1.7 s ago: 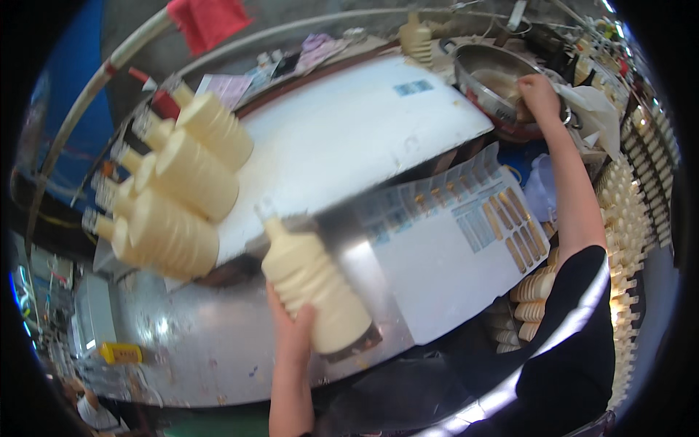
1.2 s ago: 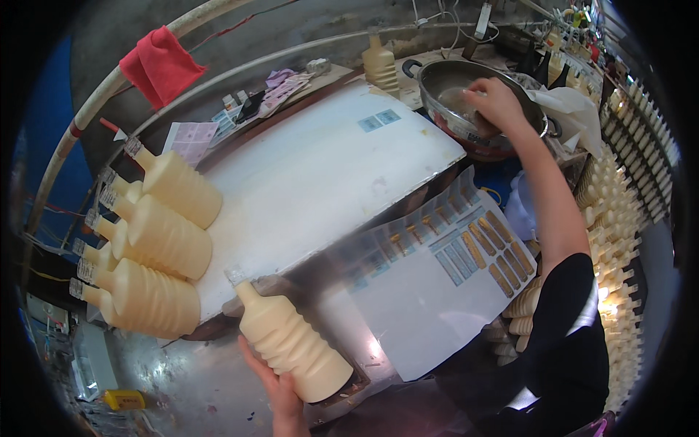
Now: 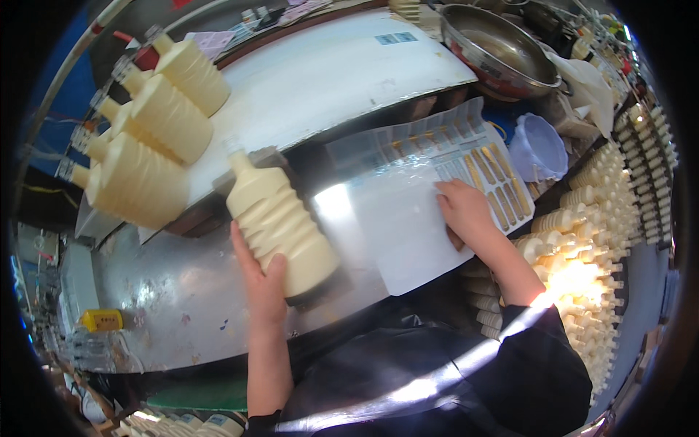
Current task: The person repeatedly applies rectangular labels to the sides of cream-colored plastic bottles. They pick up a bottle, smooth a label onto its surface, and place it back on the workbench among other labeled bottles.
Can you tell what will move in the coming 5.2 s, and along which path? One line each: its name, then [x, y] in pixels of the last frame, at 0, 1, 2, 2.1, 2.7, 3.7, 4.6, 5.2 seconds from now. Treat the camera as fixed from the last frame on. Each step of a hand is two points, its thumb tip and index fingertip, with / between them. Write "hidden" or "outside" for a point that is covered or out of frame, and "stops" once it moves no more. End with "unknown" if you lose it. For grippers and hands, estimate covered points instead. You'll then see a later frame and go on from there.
flat brown squeegee: [454, 237] [464, 264] hidden hidden [431, 302] [327, 228] [319, 232] [318, 231]
gold strip label: [474, 174] [474, 174] [473, 231] [473, 231] [376, 238] [264, 195] stops
left hand: [281, 256]/[237, 222] [268, 253]/[230, 229] [361, 273]/[356, 256] [372, 273]/[369, 257] [368, 246]/[365, 239] [245, 211]/[244, 219] [238, 212]/[236, 215] [238, 211]/[236, 212]
right hand: [444, 197]/[441, 187] [466, 236]/[457, 203] [464, 263]/[467, 246] [464, 263]/[466, 248] [397, 253]/[376, 221] [285, 186]/[291, 191] stops

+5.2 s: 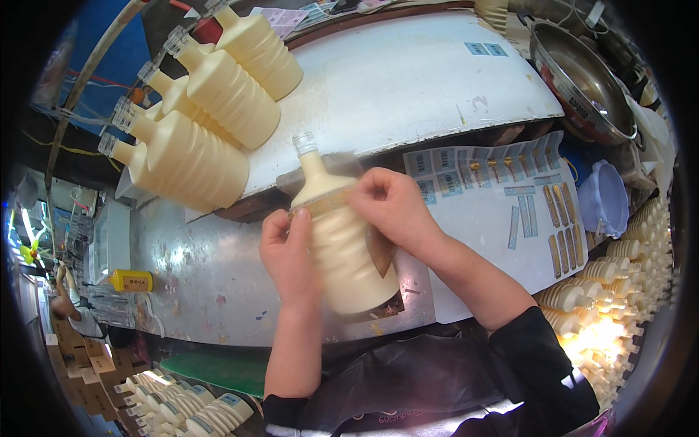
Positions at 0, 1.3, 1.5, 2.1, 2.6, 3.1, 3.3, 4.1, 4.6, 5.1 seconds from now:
flat brown squeegee: [380, 249] [392, 245] [389, 245] [388, 245] [383, 176] [381, 196] [381, 186] [386, 221] [381, 233] [392, 231]
gold strip label: [328, 202] [330, 198] [330, 201] [331, 201] [333, 201] [332, 202] [333, 201] [326, 202] [331, 201] [342, 200]
left hand: [298, 212]/[295, 214] [313, 201]/[303, 186] [309, 199]/[305, 188] [301, 198]/[305, 189] [303, 199]/[302, 189] [303, 198]/[302, 187] [302, 199]/[302, 188] [281, 201]/[305, 193] [297, 202]/[310, 189] [301, 200]/[317, 191]
right hand: [348, 195]/[356, 198] [346, 188]/[345, 182] [346, 190]/[346, 183] [349, 187]/[347, 183] [388, 152]/[373, 152] [384, 182]/[382, 164] [388, 173]/[383, 160] [356, 184]/[352, 181] [343, 200]/[362, 181] [356, 198]/[368, 181]

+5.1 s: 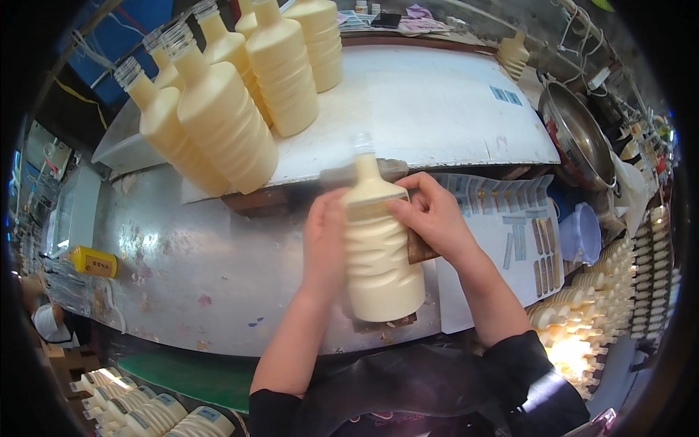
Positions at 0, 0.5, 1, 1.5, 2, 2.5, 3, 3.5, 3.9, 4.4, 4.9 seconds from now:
flat brown squeegee: [419, 243] [425, 242] [425, 242] [365, 232] [393, 211] [417, 193] [370, 168] [371, 169] [400, 170] [387, 169] [388, 172]
gold strip label: [374, 206] [378, 206] [378, 207] [382, 206] [389, 206] [382, 207] [382, 207] [382, 207] [381, 207] [367, 209] [363, 210]
left hand: [332, 200]/[347, 194] [346, 199]/[356, 195] [343, 200]/[352, 196] [334, 205]/[347, 197] [313, 209]/[345, 198] [349, 198]/[355, 195] [326, 198]/[358, 194] [325, 199]/[356, 192] [351, 195]/[355, 196] [389, 250]/[345, 202] [388, 258]/[334, 205]
right hand: [391, 206]/[399, 192] [394, 204]/[402, 192] [398, 202]/[401, 192] [397, 240]/[381, 233] [364, 262]/[342, 243] [417, 189]/[421, 159] [388, 178]/[384, 140] [382, 181]/[373, 142] [409, 175]/[405, 140] [396, 174]/[394, 141] [404, 179]/[402, 144]

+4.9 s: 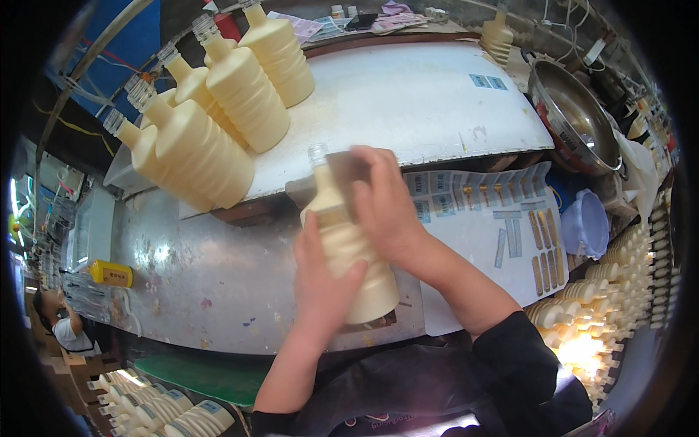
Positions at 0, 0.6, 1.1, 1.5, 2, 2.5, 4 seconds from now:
flat brown squeegee: [347, 178] [357, 173] [342, 172] [331, 172] [363, 173] [300, 241] hidden
gold strip label: [331, 216] [332, 215] [333, 214] [333, 213] [334, 211] hidden [333, 200]
left hand: [359, 261]/[303, 213] [359, 266]/[305, 223] [368, 262]/[332, 228] [361, 264]/[304, 213] [362, 265]/[297, 212] [349, 275]/[298, 237] [335, 304]/[314, 278]
right hand: [364, 184]/[359, 149] [368, 175]/[366, 143] [299, 191]/[299, 177] [341, 182]/[339, 152] [373, 181]/[375, 148] [320, 246]/[313, 239] [444, 334]/[444, 328]

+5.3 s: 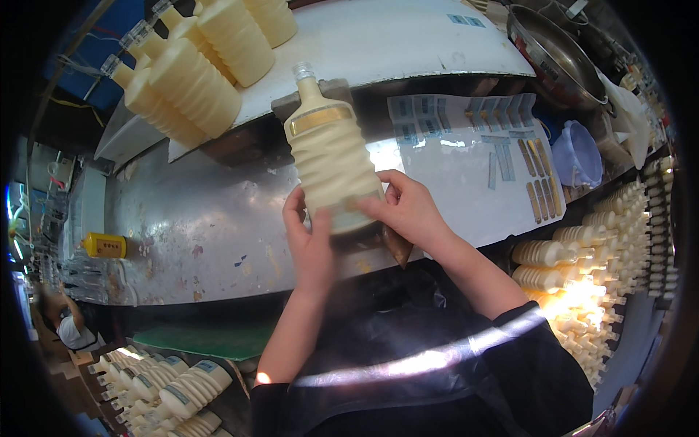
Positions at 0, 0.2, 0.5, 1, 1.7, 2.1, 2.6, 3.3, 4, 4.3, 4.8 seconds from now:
flat brown squeegee: [398, 246] [403, 244] [387, 243] [402, 248] [403, 250] [403, 249] [406, 246] [416, 244] [401, 252] [403, 250] [393, 184]
left hand: [321, 208]/[302, 188] [319, 210]/[299, 187] [327, 209]/[298, 188] [328, 207]/[300, 186] [330, 209]/[300, 188] [322, 208]/[300, 186] [318, 213]/[301, 187] [307, 221]/[307, 196] [318, 218]/[303, 197] [322, 217]/[306, 196] [323, 212]/[302, 191]
right hand: [363, 203]/[373, 181] [364, 202]/[375, 181] [358, 192]/[376, 168] [364, 205]/[369, 192] [364, 206]/[370, 191] [366, 202]/[368, 191] [373, 199]/[364, 187] [386, 200]/[366, 186] [372, 204]/[365, 180] [372, 204]/[367, 180] [390, 188]/[381, 173]

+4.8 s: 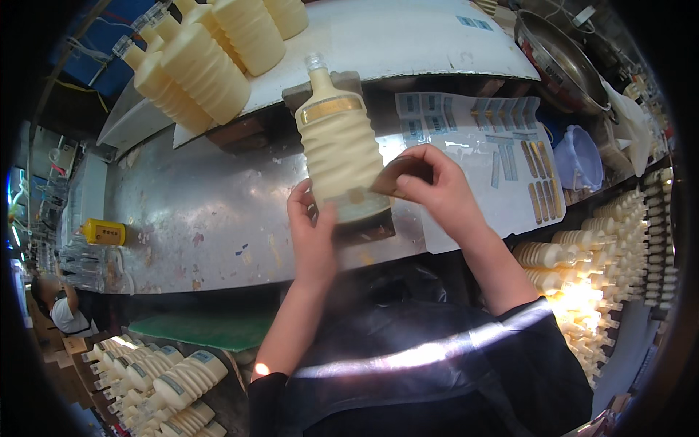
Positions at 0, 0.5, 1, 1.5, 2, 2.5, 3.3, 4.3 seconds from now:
flat brown squeegee: [400, 177] [367, 208] [406, 195] [386, 199] [359, 199] [357, 205] [402, 207] [399, 183]
left hand: [329, 202]/[308, 181] [313, 199]/[314, 178] [326, 201]/[310, 178] [347, 219]/[315, 186] [348, 214]/[319, 184] [341, 206]/[312, 181] [319, 199]/[312, 181] [337, 216]/[315, 185]
right hand: [397, 180]/[389, 165] [377, 224]/[371, 204] [406, 190]/[410, 166] [394, 208]/[388, 193] [366, 236]/[347, 222] [368, 207]/[374, 189] [409, 200]/[409, 186] [411, 176]/[406, 162]

